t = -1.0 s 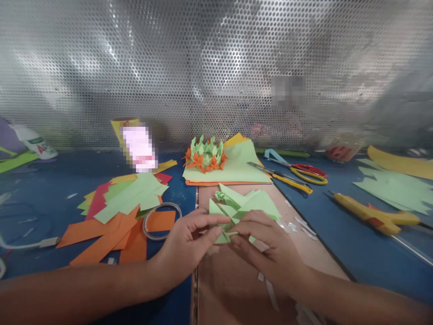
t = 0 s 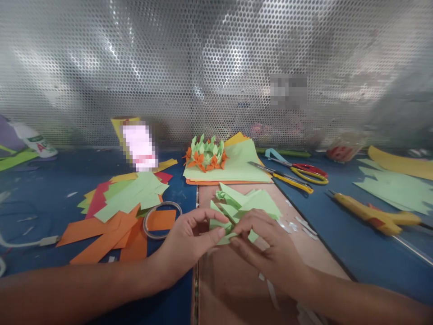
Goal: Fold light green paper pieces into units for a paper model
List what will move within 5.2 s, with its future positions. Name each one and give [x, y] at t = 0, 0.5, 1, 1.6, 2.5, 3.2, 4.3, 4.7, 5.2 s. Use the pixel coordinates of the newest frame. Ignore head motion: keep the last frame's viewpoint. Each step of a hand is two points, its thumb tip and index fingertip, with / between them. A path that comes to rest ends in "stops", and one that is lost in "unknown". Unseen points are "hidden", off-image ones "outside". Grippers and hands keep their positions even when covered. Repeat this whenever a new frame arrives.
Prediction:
light green folded paper piece: [227, 231] [226, 231] [226, 231] [226, 233] [224, 230] [225, 227] [224, 223] [225, 218] [223, 218]
left hand: [227, 230]/[227, 225] [228, 232]/[224, 233] [227, 234]/[216, 235] [229, 235]/[217, 237] [229, 236]/[220, 226] [227, 232]/[213, 219] [234, 243]/[224, 213] [231, 233]/[231, 222] [226, 222]/[223, 216]
right hand: [236, 236]/[236, 240] [236, 237]/[241, 243] [237, 239]/[242, 246] [239, 238]/[242, 241] [233, 234]/[242, 242] [230, 237]/[248, 249] [232, 227]/[250, 248] [229, 233]/[237, 250] [240, 221]/[239, 217]

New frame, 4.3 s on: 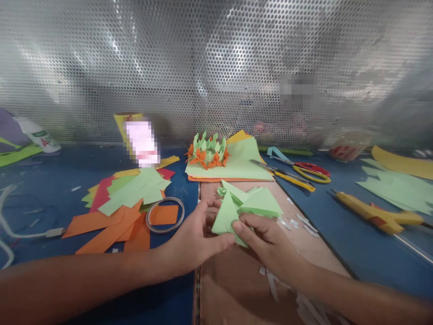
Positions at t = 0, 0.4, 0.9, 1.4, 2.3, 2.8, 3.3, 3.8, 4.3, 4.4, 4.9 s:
light green folded paper piece: [227, 218] [228, 213] [226, 213] [225, 208] [226, 212] [226, 216] [227, 222] [228, 219] [227, 220] [228, 221] [227, 225]
left hand: [237, 236]/[226, 208] [234, 227]/[233, 217] [228, 216]/[225, 211] [224, 206]/[223, 208] [227, 214]/[222, 209] [230, 220]/[225, 207] [233, 224]/[227, 212] [231, 221]/[227, 210] [232, 219]/[224, 211] [232, 219]/[224, 211] [233, 223]/[221, 214]
right hand: [234, 221]/[251, 242] [232, 227]/[239, 244] [242, 216]/[242, 212] [239, 218]/[233, 206] [239, 219]/[236, 208] [238, 222]/[238, 215] [242, 223]/[235, 213] [241, 218]/[234, 208] [245, 215]/[240, 211] [245, 216]/[241, 212] [244, 221]/[243, 219]

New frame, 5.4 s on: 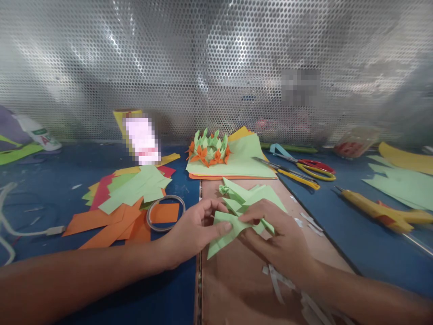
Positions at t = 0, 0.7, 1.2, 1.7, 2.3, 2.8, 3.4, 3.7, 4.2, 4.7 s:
light green folded paper piece: [227, 228] [225, 235] [226, 240] [226, 240] [225, 242] [226, 233] [224, 234] [225, 238] stops
left hand: [235, 223]/[228, 215] [233, 223]/[224, 223] [234, 226]/[233, 222] [234, 225]/[228, 225] [233, 224]/[231, 228] [238, 236]/[238, 219] [237, 235]/[235, 216] [238, 241]/[236, 219] [239, 245]/[237, 220] [239, 246]/[236, 220]
right hand: [250, 224]/[242, 224] [247, 226]/[245, 230] [243, 229]/[240, 231] [244, 224]/[243, 227] [240, 232]/[239, 237] [239, 228]/[238, 229] [239, 225]/[234, 225] [238, 228]/[236, 232] [237, 230]/[237, 236] [235, 231]/[234, 235]

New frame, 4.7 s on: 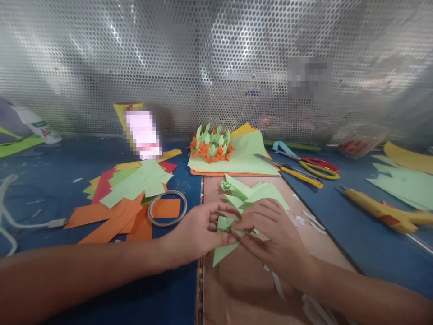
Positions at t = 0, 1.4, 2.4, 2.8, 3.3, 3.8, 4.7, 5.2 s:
light green folded paper piece: [227, 234] [224, 224] [225, 229] [224, 231] [225, 230] [225, 233] [224, 240] [224, 242]
left hand: [242, 242]/[238, 216] [238, 230]/[231, 208] [238, 231]/[232, 208] [238, 234]/[231, 209] [235, 232]/[231, 208] [232, 234]/[233, 209] [235, 221]/[232, 209] [237, 223]/[232, 212]
right hand: [237, 228]/[237, 231] [242, 228]/[238, 235] [246, 227]/[236, 231] [246, 227]/[238, 234] [245, 227]/[239, 235] [249, 236]/[233, 234] stops

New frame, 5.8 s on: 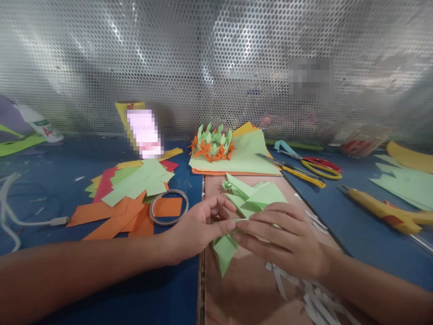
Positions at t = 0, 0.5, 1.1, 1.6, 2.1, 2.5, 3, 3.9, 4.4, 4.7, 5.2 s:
light green folded paper piece: [227, 244] [224, 248] [232, 231] [235, 215] [236, 219] [235, 222] [237, 226] [240, 215] [243, 217] [248, 211] [247, 220]
left hand: [241, 224]/[234, 214] [241, 222]/[226, 213] [237, 215]/[227, 206] [239, 223]/[229, 201] [240, 224]/[226, 204] [236, 222]/[223, 208] [234, 221]/[230, 212] [238, 222]/[231, 224] [239, 223]/[231, 225] [237, 240]/[247, 234] [233, 220]/[237, 217]
right hand: [247, 236]/[238, 239] [255, 245]/[240, 249] [240, 217]/[244, 226] [242, 215]/[248, 221] [237, 221]/[246, 231] [237, 223]/[247, 234] [235, 234]/[248, 244] [234, 228]/[242, 235] [235, 228]/[245, 237] [238, 218]/[251, 226] [242, 249]/[249, 232]

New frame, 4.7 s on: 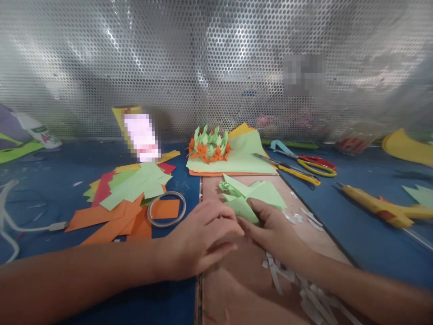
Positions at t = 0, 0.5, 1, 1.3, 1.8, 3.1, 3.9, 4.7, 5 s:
light green folded paper piece: [242, 210] [241, 218] [230, 223] [231, 229] [228, 223] [223, 203] [220, 202] [223, 205] [223, 205]
left hand: [232, 239]/[241, 232] [228, 219]/[232, 216] [233, 222]/[226, 223] [235, 227]/[225, 226] [229, 219]/[224, 218] [221, 199]/[221, 194] [228, 208]/[229, 203] [229, 211]/[230, 205] [231, 212]/[231, 207]
right hand: [233, 217]/[246, 225] [236, 246]/[243, 230] [233, 221]/[237, 221] [237, 219]/[246, 226] [243, 218]/[239, 207] [245, 210]/[245, 203] [243, 217]/[238, 218] [237, 217]/[238, 217] [238, 217]/[239, 218]

